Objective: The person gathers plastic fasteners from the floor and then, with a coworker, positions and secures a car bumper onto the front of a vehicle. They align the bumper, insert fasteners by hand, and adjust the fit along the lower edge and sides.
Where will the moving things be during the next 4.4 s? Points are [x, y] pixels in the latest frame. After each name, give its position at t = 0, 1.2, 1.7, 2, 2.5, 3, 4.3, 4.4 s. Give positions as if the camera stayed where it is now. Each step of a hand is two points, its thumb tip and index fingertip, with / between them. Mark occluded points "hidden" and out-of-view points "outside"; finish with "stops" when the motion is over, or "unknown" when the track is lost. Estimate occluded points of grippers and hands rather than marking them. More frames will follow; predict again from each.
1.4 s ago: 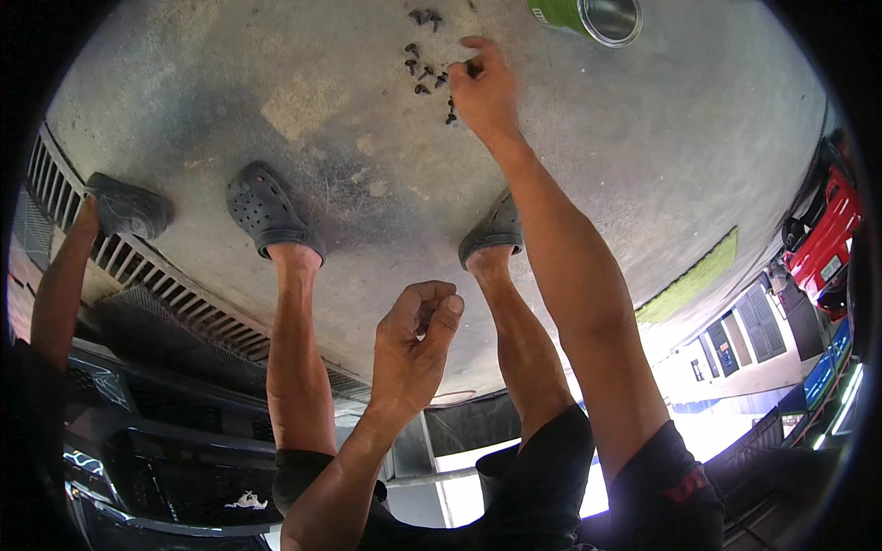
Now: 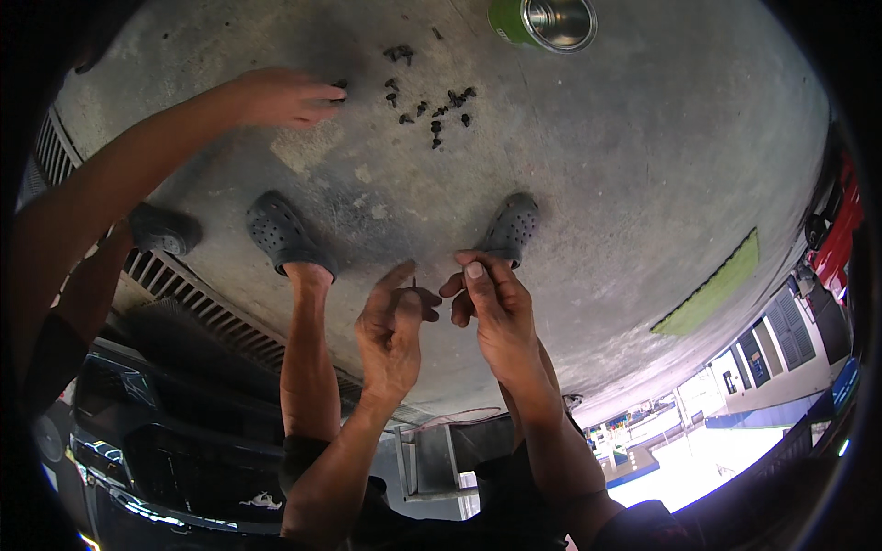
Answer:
small black plastic fastener: [339, 90] [339, 90] [345, 92] [362, 99] [396, 127] [430, 148] [452, 167] [453, 170]
left hand: [413, 293]/[418, 273] [420, 304]/[416, 278] [388, 306]/[389, 286] [383, 310]/[386, 291] [396, 311]/[397, 293] [407, 312]/[406, 293] [422, 310]/[420, 295] [421, 312]/[419, 295]
right hand: [472, 269]/[455, 257] [404, 160]/[407, 151] [336, 103]/[360, 90] [355, 102]/[372, 94] [396, 120]/[393, 120] [430, 146]/[425, 143] [451, 165]/[448, 160] [450, 170]/[446, 164]

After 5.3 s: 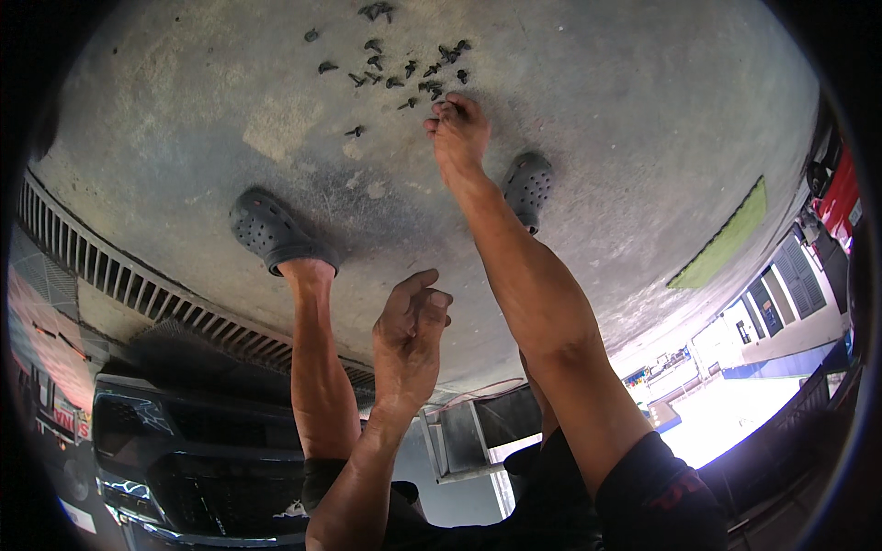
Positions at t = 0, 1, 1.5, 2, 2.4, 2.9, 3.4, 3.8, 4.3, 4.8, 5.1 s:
small black plastic fastener: [449, 106] [460, 112] [460, 109] [462, 108] [470, 110] [513, 71] outside outside hidden hidden hidden
small black plastic fastener: hidden hidden hidden hidden hidden outside outside outside outside [509, 122] [512, 340]
left hand: [441, 296]/[435, 277] [442, 294]/[436, 278] [442, 296]/[435, 278] [441, 297]/[433, 281] [440, 299]/[434, 282] [440, 296]/[432, 279] [433, 289]/[427, 277] [429, 285]/[426, 274] [433, 284]/[425, 271] [421, 284]/[412, 258] [500, 354]/[507, 324]
right hand: [443, 104]/[446, 95] [454, 108]/[455, 104] [455, 109]/[456, 102] [457, 107]/[458, 101] [464, 107]/[465, 102] [501, 67]/[503, 59] outside outside outside [458, 137]/[457, 139] [522, 349]/[508, 347]

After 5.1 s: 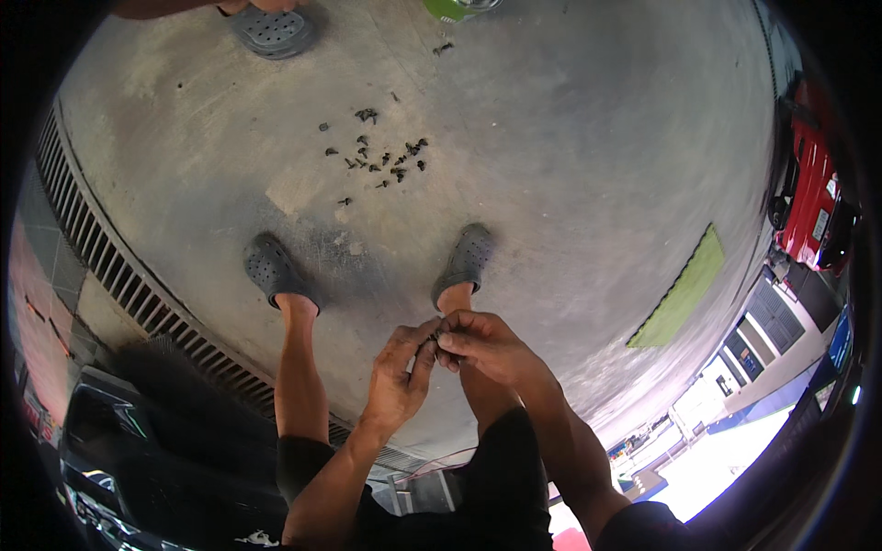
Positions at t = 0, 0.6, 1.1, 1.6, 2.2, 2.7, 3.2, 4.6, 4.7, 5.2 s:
dark blue car front bumper: [193, 471] [193, 471] [193, 471] [193, 471] [193, 471] [193, 471] [193, 471] [273, 470] [271, 469] [265, 475]
small black plastic fastener: [437, 335] [526, 436] hidden hidden hidden outside outside hidden hidden hidden
left hand: [430, 347]/[433, 324] [526, 451]/[520, 444] [548, 510]/[537, 514] [487, 547]/[482, 544] outside outside outside outside stops
right hand: [442, 337]/[435, 342] [528, 425]/[519, 434] [544, 499]/[536, 499] [488, 550]/[484, 538] outside outside outside outside stops

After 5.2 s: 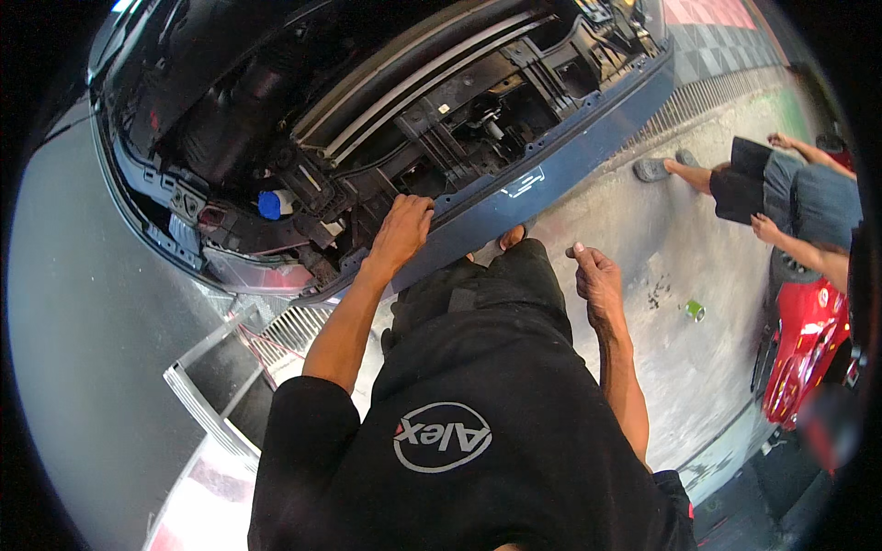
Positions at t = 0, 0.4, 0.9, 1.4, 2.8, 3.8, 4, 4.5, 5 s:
dark blue car front bumper: [513, 193] [509, 188] [524, 153] [527, 153] [514, 168] [507, 182] [511, 182] [520, 200] [531, 204]
left hand: [430, 215]/[430, 204] [425, 217]/[425, 206] [423, 214]/[421, 205] [422, 217]/[422, 205] [425, 214]/[422, 206] [432, 213]/[424, 196] [429, 214]/[416, 196] [419, 229]/[412, 219] [403, 252]/[397, 244]
right hand: [577, 245]/[569, 257] [566, 264]/[555, 274] [564, 259]/[547, 267] [566, 260]/[551, 272] [573, 274]/[564, 270] [554, 267]/[549, 259] [545, 240]/[541, 239] [533, 158]/[537, 150] [528, 153]/[533, 147]

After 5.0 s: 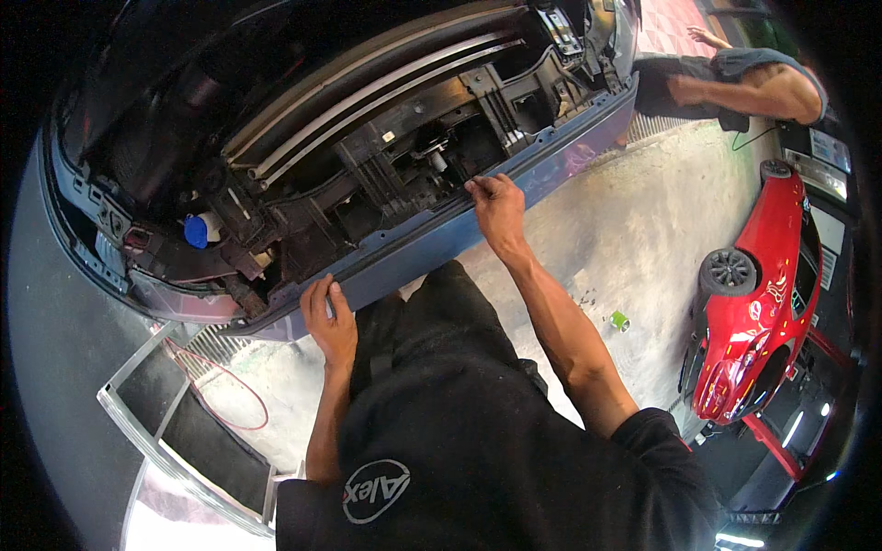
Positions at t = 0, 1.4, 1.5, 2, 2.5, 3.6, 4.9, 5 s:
dark blue car front bumper: [462, 225] [415, 250] [413, 251] [409, 249] [413, 247] [403, 257] [428, 248] [428, 247]
left hand: [334, 288]/[328, 278] [301, 335]/[296, 328] [302, 338]/[297, 330] [296, 335]/[291, 329] [283, 292]/[277, 287] [255, 324]/[246, 326] [289, 295]/[277, 290] [290, 294]/[276, 290]
right hand: [470, 185]/[476, 179] [486, 176]/[498, 181] [486, 175]/[498, 180] [484, 171]/[495, 173] [488, 175]/[494, 174] [486, 168]/[494, 165] [493, 212]/[512, 217] [494, 224]/[512, 229]

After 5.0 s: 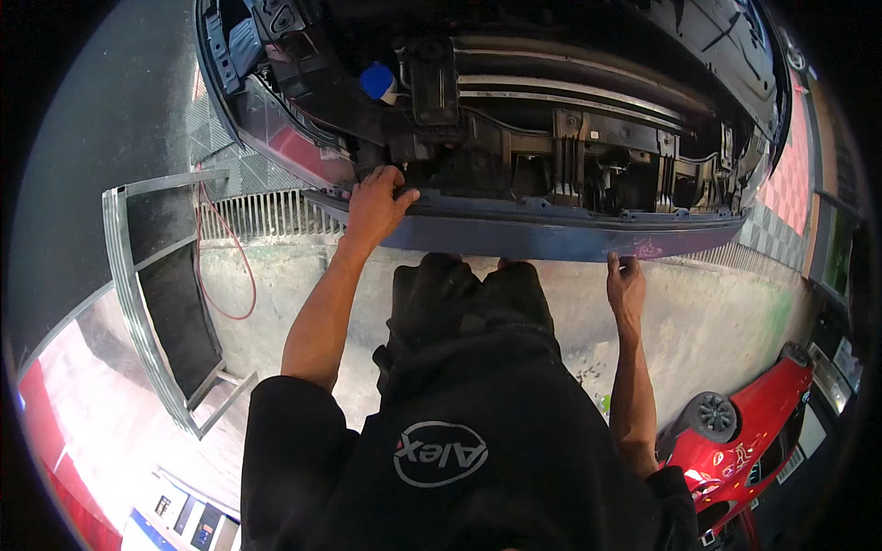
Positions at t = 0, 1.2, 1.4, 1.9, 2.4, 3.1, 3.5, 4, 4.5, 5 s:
dark blue car front bumper: [565, 234] [584, 228] [583, 222] [562, 224] [603, 225] [621, 229] [651, 230] [655, 224] [655, 228] [645, 231]
left hand: [414, 195]/[400, 184] [395, 185]/[385, 178] [388, 183]/[377, 179] [376, 195]/[357, 179] [398, 198]/[374, 189] [388, 195]/[363, 191] [383, 244]/[360, 241] [408, 278]/[391, 279] [426, 261]/[417, 267] [418, 274]/[413, 275]
right hand: [615, 250]/[619, 263] [596, 287]/[587, 291] [614, 285]/[607, 281] [673, 253]/[670, 249] [651, 241]/[648, 237] [692, 244]/[691, 239] [741, 221]/[740, 220] [736, 209]/[736, 208] stops

